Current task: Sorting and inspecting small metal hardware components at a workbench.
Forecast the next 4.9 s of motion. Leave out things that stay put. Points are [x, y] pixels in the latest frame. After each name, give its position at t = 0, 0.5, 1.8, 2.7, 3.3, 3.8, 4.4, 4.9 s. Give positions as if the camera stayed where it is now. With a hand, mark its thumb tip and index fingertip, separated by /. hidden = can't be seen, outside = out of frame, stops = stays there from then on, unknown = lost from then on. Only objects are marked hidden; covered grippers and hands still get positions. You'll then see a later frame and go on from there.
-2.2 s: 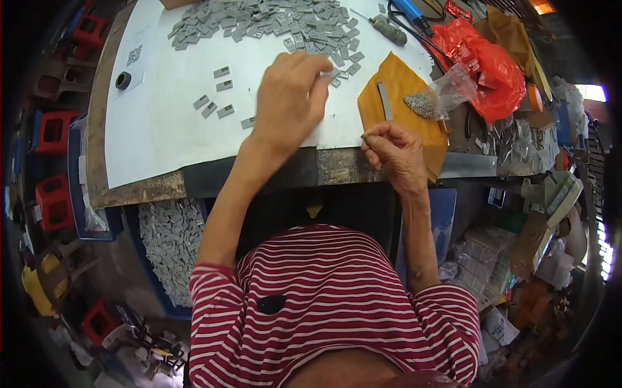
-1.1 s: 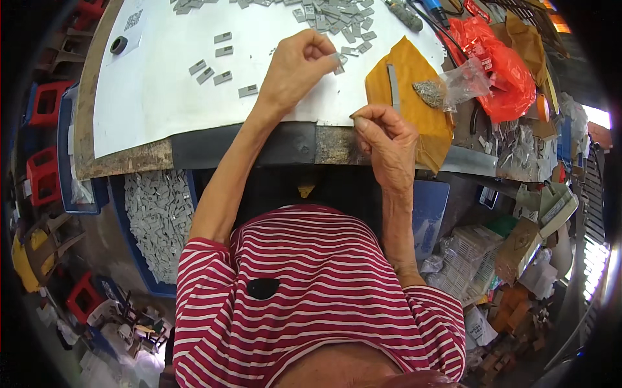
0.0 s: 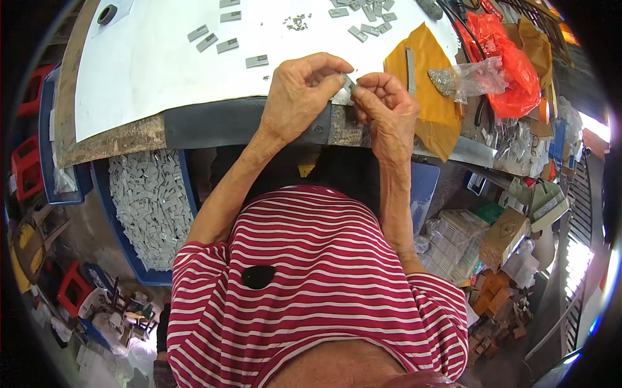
small gray rectangular plate: [349, 84] [350, 84] [260, 6] [269, 5] stops
left hand: [341, 79]/[347, 72] [341, 79]/[348, 70] [255, 10]/[254, 2] [273, 11]/outside [288, 30]/[297, 18] [294, 41]/[303, 27] [297, 45]/[306, 31] [311, 49]/[321, 37]
right hand: [358, 89]/[361, 82] [361, 85]/[359, 80] [405, 105]/[398, 98] [411, 46]/[410, 40] [414, 51]/[410, 45] stops

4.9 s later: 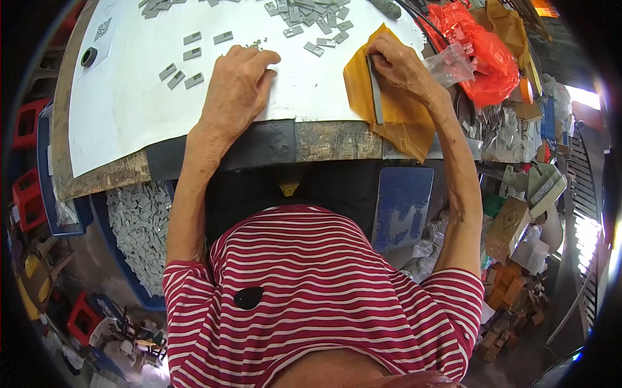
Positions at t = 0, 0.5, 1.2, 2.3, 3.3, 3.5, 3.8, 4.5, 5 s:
small gray rectangular plate: [314, 48] [315, 49] [316, 59] [316, 58] [331, 95] [328, 98] [331, 111] [327, 113] [322, 111]
left hand: [269, 72]/[276, 59] [304, 51]/[309, 42] [305, 58]/[304, 52] [310, 59]/[308, 54] [326, 94]/[331, 94] [322, 97]/[329, 94] [324, 103]/[333, 98] [323, 107]/[328, 99] [315, 106]/[322, 100]
right hand: [377, 56]/[374, 51] [377, 58]/[376, 52] [376, 57]/[376, 51] [383, 52]/[380, 51] [353, 96]/[349, 91] [349, 100]/[348, 95] [343, 108]/[344, 103] [338, 111]/[333, 107] [331, 109]/[329, 108]

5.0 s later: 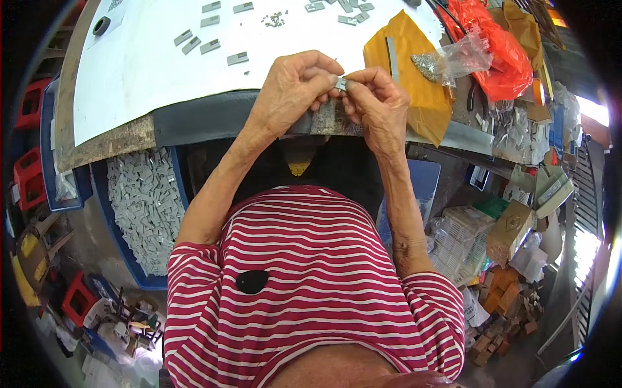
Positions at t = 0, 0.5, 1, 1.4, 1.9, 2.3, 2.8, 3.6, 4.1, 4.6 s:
small gray rectangular plate: [341, 83] [335, 81] [333, 78] [333, 78] [333, 77] [332, 78] [332, 79] [331, 78] [331, 81] [324, 74]
left hand: [335, 77]/[341, 74] [331, 76]/[337, 72] [326, 75]/[333, 70] [328, 79]/[332, 71] [324, 78]/[326, 70] [326, 80]/[327, 76] [328, 83]/[329, 79] [326, 81]/[327, 77] [327, 84]/[328, 80] [321, 83]/[321, 66]
right hand: [350, 83]/[348, 82] [344, 80]/[343, 80] [341, 79]/[340, 76] [340, 75]/[338, 70] [340, 80]/[337, 68] [340, 81]/[336, 70] [340, 80]/[337, 70] [339, 79]/[336, 70] [339, 78]/[334, 73] [337, 73]/[331, 66]

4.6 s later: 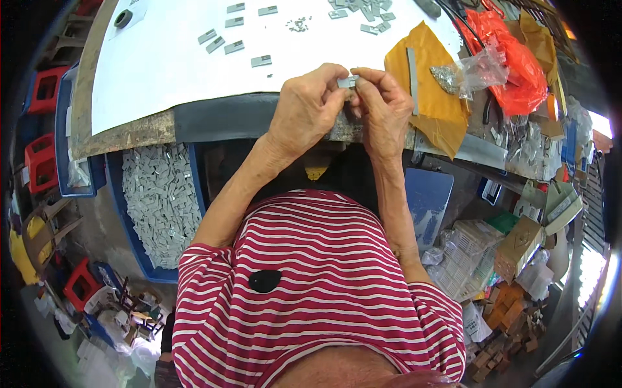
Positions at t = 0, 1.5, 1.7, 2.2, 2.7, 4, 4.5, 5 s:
small gray rectangular plate: [347, 82] [235, 62] stops
small gray rectangular plate: [369, 29] [369, 29] [369, 29] [369, 29] [370, 33] [365, 89] [362, 93] [362, 96]
left hand: [344, 91]/[345, 75] [229, 71]/[228, 58] [225, 70]/[226, 56] [335, 33]/[344, 25] [362, 30]/[364, 26] [356, 85]/[363, 79] [356, 87]/[364, 82] [355, 90]/[362, 87]
right hand: [360, 82]/[354, 74] [417, 50]/[416, 46] [414, 51]/[412, 45] [412, 52]/[412, 48] [415, 49]/[417, 45] [375, 91]/[375, 86] [372, 92]/[370, 86] [373, 97]/[368, 92]

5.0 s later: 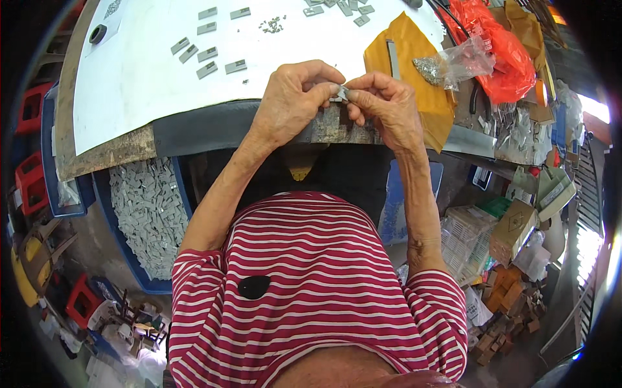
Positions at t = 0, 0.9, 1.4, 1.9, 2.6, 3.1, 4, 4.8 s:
small gray rectangular plate: [341, 93] [327, 78] [194, 12] [184, 14] [182, 13] hidden hidden hidden
left hand: [334, 87]/[341, 84] [322, 81]/[325, 69] [193, 18]/[192, 12] [182, 19]/[180, 12] [264, 43]/[243, 5] [221, 31]/[203, 1] [252, 43]/[249, 13] [252, 55]/[263, 27]
right hand: [353, 93]/[348, 88] [339, 75]/[334, 73] [330, 77]/[316, 71] [330, 108]/[318, 105] [325, 113]/[315, 107] [324, 114]/[315, 107] [394, 95]/[385, 90] [395, 43]/[393, 37]

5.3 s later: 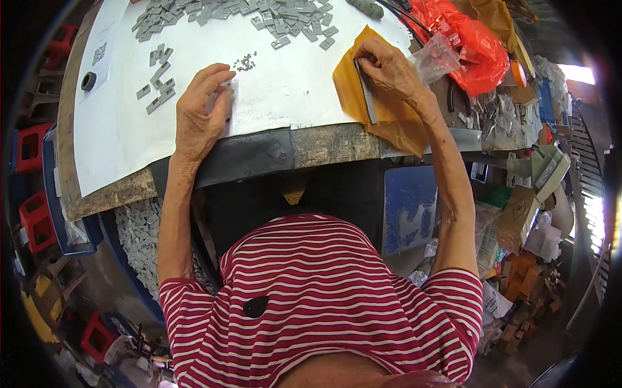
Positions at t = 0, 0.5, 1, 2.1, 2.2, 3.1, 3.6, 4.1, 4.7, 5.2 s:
left hand: [225, 94]/[231, 74] [226, 91]/[230, 78] [226, 90]/[231, 78] [224, 89]/[229, 79] [224, 89]/[229, 79] [225, 88]/[231, 78] [233, 89]/[241, 79] [310, 94]/[321, 83] [324, 47]/[322, 40] [324, 51]/[320, 48]
right hand: [361, 58]/[361, 53] [363, 59]/[361, 53] [366, 61]/[363, 56] [366, 55]/[367, 50] [367, 54]/[368, 50] [356, 72]/[356, 67] [355, 83]/[355, 85] [348, 93]/[343, 101] [349, 116]/[345, 120] [349, 145]/[347, 147]

